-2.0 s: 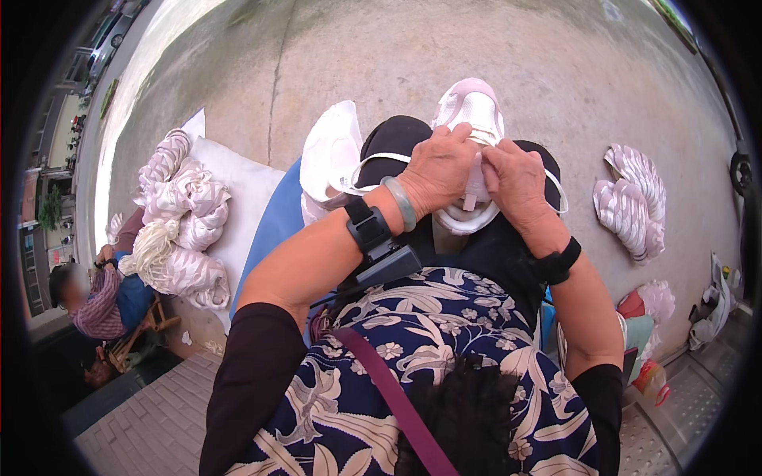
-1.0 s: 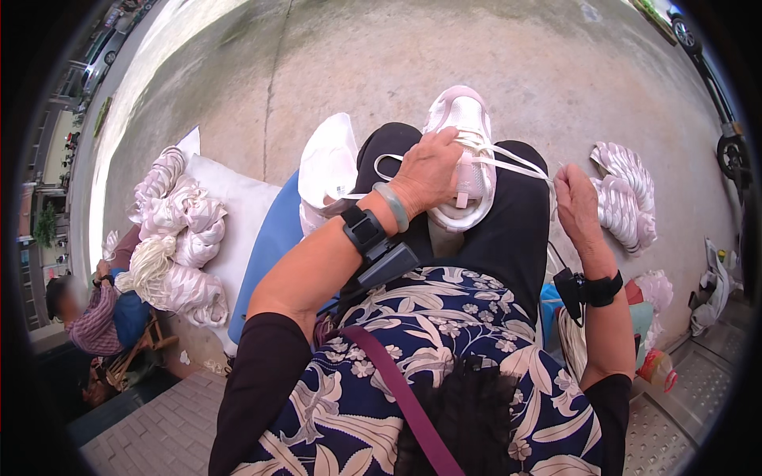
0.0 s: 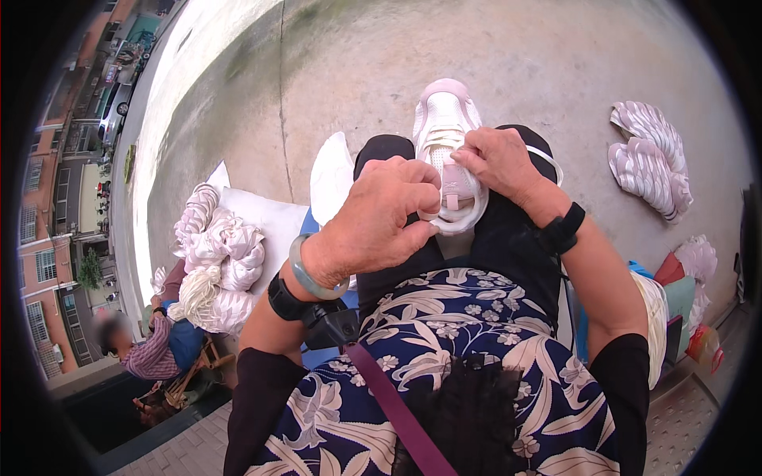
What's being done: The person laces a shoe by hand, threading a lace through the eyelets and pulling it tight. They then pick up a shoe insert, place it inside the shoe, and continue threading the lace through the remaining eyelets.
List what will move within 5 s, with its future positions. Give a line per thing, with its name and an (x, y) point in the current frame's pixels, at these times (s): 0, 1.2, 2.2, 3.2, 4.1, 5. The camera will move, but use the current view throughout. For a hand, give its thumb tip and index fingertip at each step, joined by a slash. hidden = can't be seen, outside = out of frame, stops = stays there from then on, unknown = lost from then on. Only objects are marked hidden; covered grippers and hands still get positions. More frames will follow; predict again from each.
white shoelace: (445, 145) (456, 152) (457, 154) (461, 157) (453, 155) (449, 152)
left hand: (428, 230)/(424, 216) (425, 169)/(424, 167) (415, 161)/(420, 157) (414, 158)/(417, 153) (419, 163)/(422, 155) (416, 171)/(417, 167)
right hand: (458, 154)/(476, 154) (498, 157)/(492, 148) (539, 164)/(540, 162) (662, 211)/(662, 205) (551, 186)/(550, 177) (488, 172)/(493, 168)

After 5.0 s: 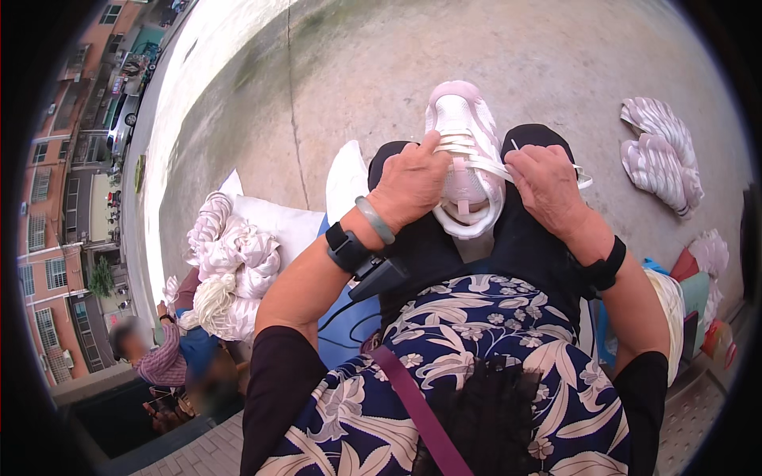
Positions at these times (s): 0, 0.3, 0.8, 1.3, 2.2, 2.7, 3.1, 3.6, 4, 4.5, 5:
white shoelace: (472, 154) (474, 153) (513, 154) (503, 154) (473, 155) (464, 146) (464, 143) (462, 144) (462, 142) (465, 140) (469, 155)
left hand: (438, 173)/(439, 169) (444, 162)/(446, 154) (504, 178)/(499, 173) (546, 196)/(536, 194) (473, 197)/(474, 188) (454, 180)/(458, 164) (451, 183)/(457, 166) (449, 175)/(454, 161) (448, 172)/(455, 159) (461, 166)/(457, 157) (335, 167)/(332, 170)
right hand: (511, 173)/(515, 168) (543, 128)/(531, 107) (659, 46)/(646, 41) (674, 110)/(666, 108) (511, 165)/(509, 159) (493, 174)/(494, 169) (487, 165)/(486, 161) (479, 172)/(480, 164) (482, 169)/(479, 159) (479, 170)/(476, 157) (524, 139)/(515, 129)

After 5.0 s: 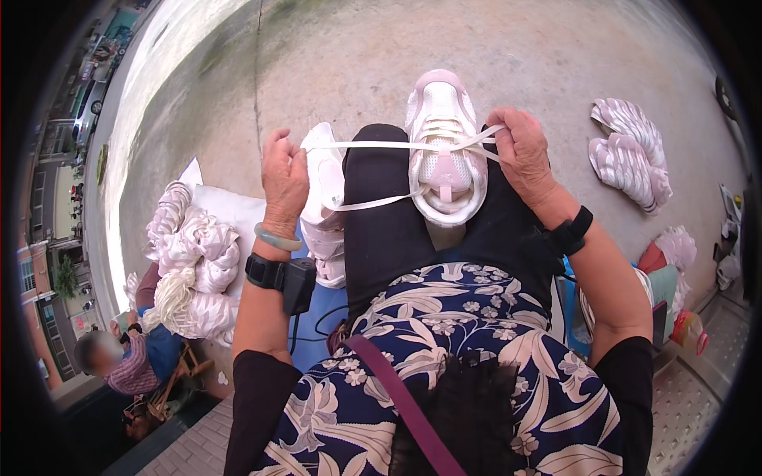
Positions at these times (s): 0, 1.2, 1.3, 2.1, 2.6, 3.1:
left hand: (302, 153)/(298, 156) (281, 147)/(283, 140) (285, 151)/(287, 144) (286, 192)/(283, 197) (204, 208)/(204, 214) (355, 199)/(354, 219)
right hand: (500, 130)/(492, 119) (504, 147)/(505, 149) (503, 150)/(505, 152) (533, 164)/(532, 158) (656, 187)/(657, 179) (534, 192)/(531, 209)

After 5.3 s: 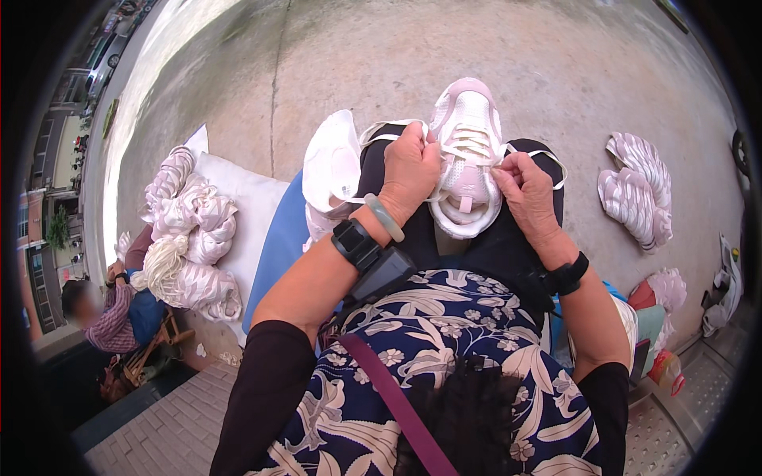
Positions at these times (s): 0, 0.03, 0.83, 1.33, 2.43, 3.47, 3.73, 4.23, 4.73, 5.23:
white shoelace: (469, 146) (470, 146) (463, 139) (464, 136) (475, 156) (475, 145) (478, 160) (465, 159) stops
left hand: (433, 143)/(430, 146) (434, 145)/(430, 147) (438, 146)/(433, 135) (448, 141)/(439, 135) (440, 149)/(439, 137) (483, 167)/(478, 169) (447, 170)/(446, 173) (307, 195)/(304, 194) (430, 185)/(426, 164) (433, 176)/(429, 175)
right hand: (495, 172)/(504, 170) (497, 172)/(506, 171) (457, 169)/(459, 166) (458, 160)/(459, 165) (564, 254)/(568, 244) (497, 186)/(499, 166) (496, 192)/(505, 165) (494, 192)/(504, 163) (500, 183)/(513, 153) (503, 191)/(509, 169)

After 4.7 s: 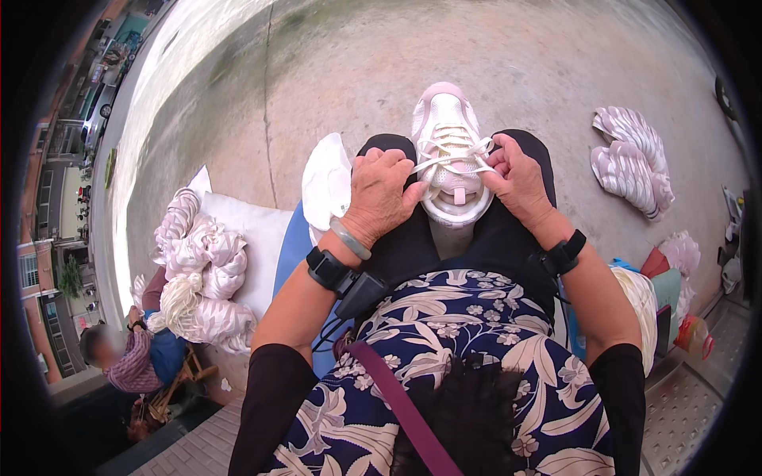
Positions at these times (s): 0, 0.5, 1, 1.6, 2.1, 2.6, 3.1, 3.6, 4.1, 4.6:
white shoelace: (451, 155) (449, 153) (457, 148) (463, 150) (472, 145) (480, 140) (458, 145) (441, 149) (434, 150) (438, 155)
left hand: (418, 187)/(410, 168) (419, 178)/(415, 177) (366, 187)/(369, 185) (331, 205)/(322, 216) (416, 161)/(420, 162) (411, 166)/(411, 177) (410, 157)/(411, 167) (419, 161)/(418, 172) (426, 157)/(422, 165) (421, 151)/(418, 161)
right hand: (485, 173)/(493, 143) (489, 180)/(491, 159) (543, 180)/(547, 180) (576, 201)/(579, 207) (487, 162)/(488, 168) (485, 159)/(486, 166) (480, 167)/(479, 165) (491, 169)/(500, 174) (447, 178)/(440, 175) (441, 182)/(442, 192)

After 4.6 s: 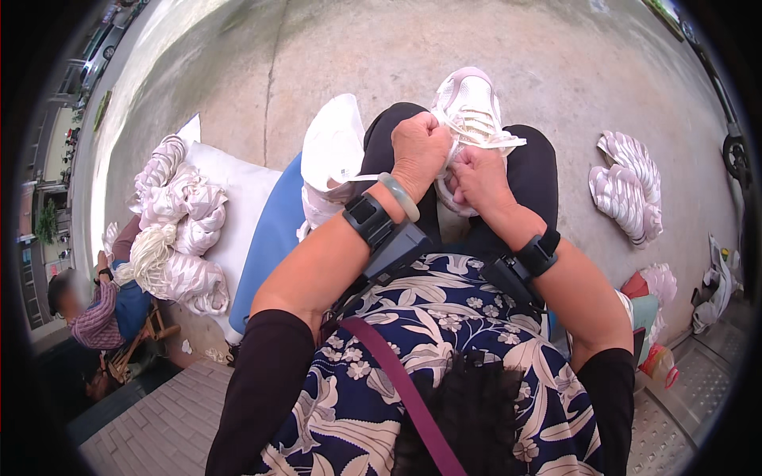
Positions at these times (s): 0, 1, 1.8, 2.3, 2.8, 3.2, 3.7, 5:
white shoelace: (474, 132) (473, 137) (482, 134) (497, 142) (494, 143) (489, 124) (481, 127) (481, 127)
white sneaker upper with pink tongue lining: (333, 144) (333, 144) (333, 144) (333, 144) (333, 144) (333, 144) (333, 148) (376, 154)
left hand: (442, 129)/(435, 138) (428, 123)/(428, 126) (485, 162)/(488, 169) (445, 171)/(447, 179) (385, 192)/(387, 198) (371, 175)/(377, 160) (304, 163)/(297, 162) (297, 162)/(294, 175)
right hand: (455, 163)/(453, 173) (516, 215)/(514, 223) (494, 157)/(497, 164) (538, 160)/(533, 168) (593, 474)/(601, 443) (591, 454)/(595, 438) outside outside

